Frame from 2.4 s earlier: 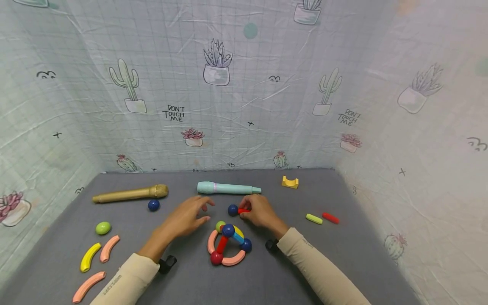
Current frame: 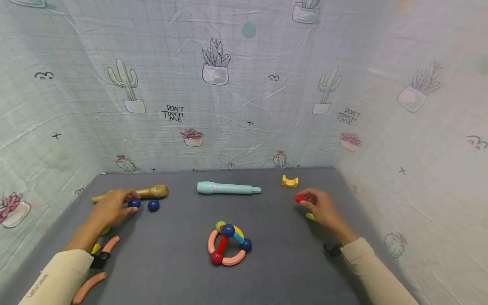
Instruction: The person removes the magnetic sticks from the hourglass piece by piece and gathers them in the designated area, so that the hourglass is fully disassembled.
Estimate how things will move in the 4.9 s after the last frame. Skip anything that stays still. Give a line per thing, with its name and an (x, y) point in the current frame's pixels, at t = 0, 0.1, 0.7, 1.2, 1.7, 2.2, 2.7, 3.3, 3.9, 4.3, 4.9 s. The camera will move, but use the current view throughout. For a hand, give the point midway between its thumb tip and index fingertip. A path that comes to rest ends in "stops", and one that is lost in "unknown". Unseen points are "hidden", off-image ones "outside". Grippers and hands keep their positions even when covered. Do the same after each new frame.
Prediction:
short red magnetic stick: (300, 199) (307, 198) (329, 208) stops
dark blue magnetic ball: (228, 230) (228, 230) (228, 230) (228, 230) (228, 230) (228, 230) (228, 230) (228, 230) (225, 229) (213, 218) (168, 201)
left hand: (137, 204) (135, 204) (132, 206) (138, 204) (180, 205) (220, 227) (227, 232) (227, 232) (225, 232) (211, 220) (168, 201)
right hand: (298, 200) (305, 200) (330, 209) (324, 203) (281, 204) (235, 226) (223, 234) stops

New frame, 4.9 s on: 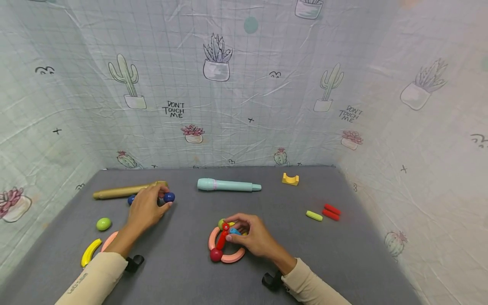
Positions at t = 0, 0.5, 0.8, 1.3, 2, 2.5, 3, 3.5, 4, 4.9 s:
short light blue magnetic stick: (235, 231) (236, 232) (236, 233) (237, 233) (238, 233) (268, 215) (302, 215) stops
short red magnetic stick: (226, 226) (226, 226) (226, 226) (226, 226) (226, 226) (226, 226) (226, 226) (229, 223) (231, 222) (239, 211)
green magnetic ball: (222, 224) (222, 224) (222, 224) (222, 224) (222, 224) (222, 224) (222, 224) (229, 219) stops
curved pink magnetic stick: (212, 238) (212, 238) (212, 238) (212, 238) (212, 238) (212, 238) (212, 238) (218, 228) stops
red magnetic ball: (216, 254) (216, 254) (216, 254) (216, 254) (217, 254) (218, 254) (217, 253) (215, 246) stops
left hand: (168, 198) (164, 198) (169, 200) (201, 231) (216, 254) (215, 254) (215, 254) (215, 246) stops
right hand: (223, 231) (229, 234) (234, 239) (236, 240) (237, 237) (268, 221) (304, 220) (286, 215) (233, 223) (236, 217)

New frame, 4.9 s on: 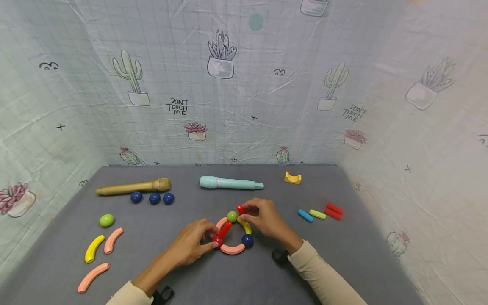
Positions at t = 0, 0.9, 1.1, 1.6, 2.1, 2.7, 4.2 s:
short red magnetic stick: (242, 209) (301, 205) stops
short red magnetic stick: (225, 230) (225, 230) (225, 230) (225, 230) (225, 230) (235, 225) (319, 227)
right hand: (239, 215) (301, 206) (301, 205) (240, 221) (224, 229) (235, 220) (317, 219)

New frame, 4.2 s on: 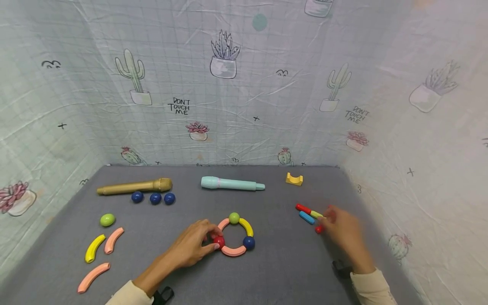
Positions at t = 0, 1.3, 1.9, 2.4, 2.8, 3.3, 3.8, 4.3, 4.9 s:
curved pink magnetic stick: (234, 252) (230, 243) (231, 238) (237, 242) (241, 243) (209, 240) (143, 240) (130, 242) (126, 248)
dark blue magnetic ball: (249, 242) hidden hidden hidden (251, 237) (246, 238) (243, 239) (232, 239) (221, 239)
curved yellow magnetic stick: (247, 225) (251, 218) (253, 217) (257, 225) (256, 224) (257, 225) (255, 228) (248, 240) (238, 247)
green magnetic ball: (234, 218) (244, 213) (247, 211) (246, 210) (246, 211) (251, 211) (252, 214) (256, 225) (251, 235)
curved pink magnetic stick: (223, 224) (233, 215) (236, 212) (234, 208) (232, 209) (238, 206) (240, 207) (248, 210) (250, 216)
red magnetic ball: (219, 242) (223, 229) (226, 226) (223, 221) (220, 218) (225, 211) (226, 210) (238, 207) (242, 211)
left hand: (219, 242) (222, 231) (224, 226) (231, 231) (239, 244) (212, 239) (150, 239) (138, 239) (215, 241)
right hand: (319, 220) (229, 247) (230, 243) (240, 236) (248, 239) (246, 230) (251, 223) (250, 232) (245, 241)

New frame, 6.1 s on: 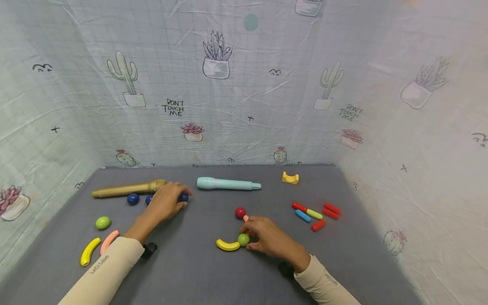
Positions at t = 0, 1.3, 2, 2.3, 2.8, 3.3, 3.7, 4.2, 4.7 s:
curved yellow magnetic stick: (227, 247) (223, 243) (215, 243) (186, 242) (139, 248) (131, 250) (125, 258) stops
green magnetic ball: (243, 240) (238, 240) (235, 240) (235, 240) (235, 241) (225, 240) (219, 238) (213, 236) (204, 230)
curved pink magnetic stick: (246, 219) (245, 222) (244, 234) (246, 229) (246, 230) (241, 237) (235, 240) (229, 243) (226, 240)
red magnetic ball: (240, 213) (241, 213) (244, 214) (243, 213) (243, 213) (247, 222) (246, 226) (242, 230) (241, 231)
left hand: (187, 201) (224, 246) (220, 246) (193, 241) (145, 250) (146, 247) (197, 238) (220, 241) (210, 235)
right hand: (240, 243) (238, 243) (236, 240) (242, 227) (241, 230) (241, 231) (239, 234) (235, 237) (235, 238)

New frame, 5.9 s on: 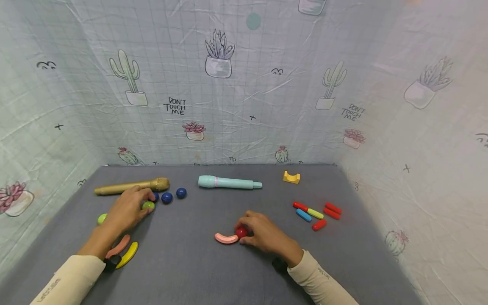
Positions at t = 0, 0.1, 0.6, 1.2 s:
left hand: (153, 207) (158, 208) (213, 240) unknown

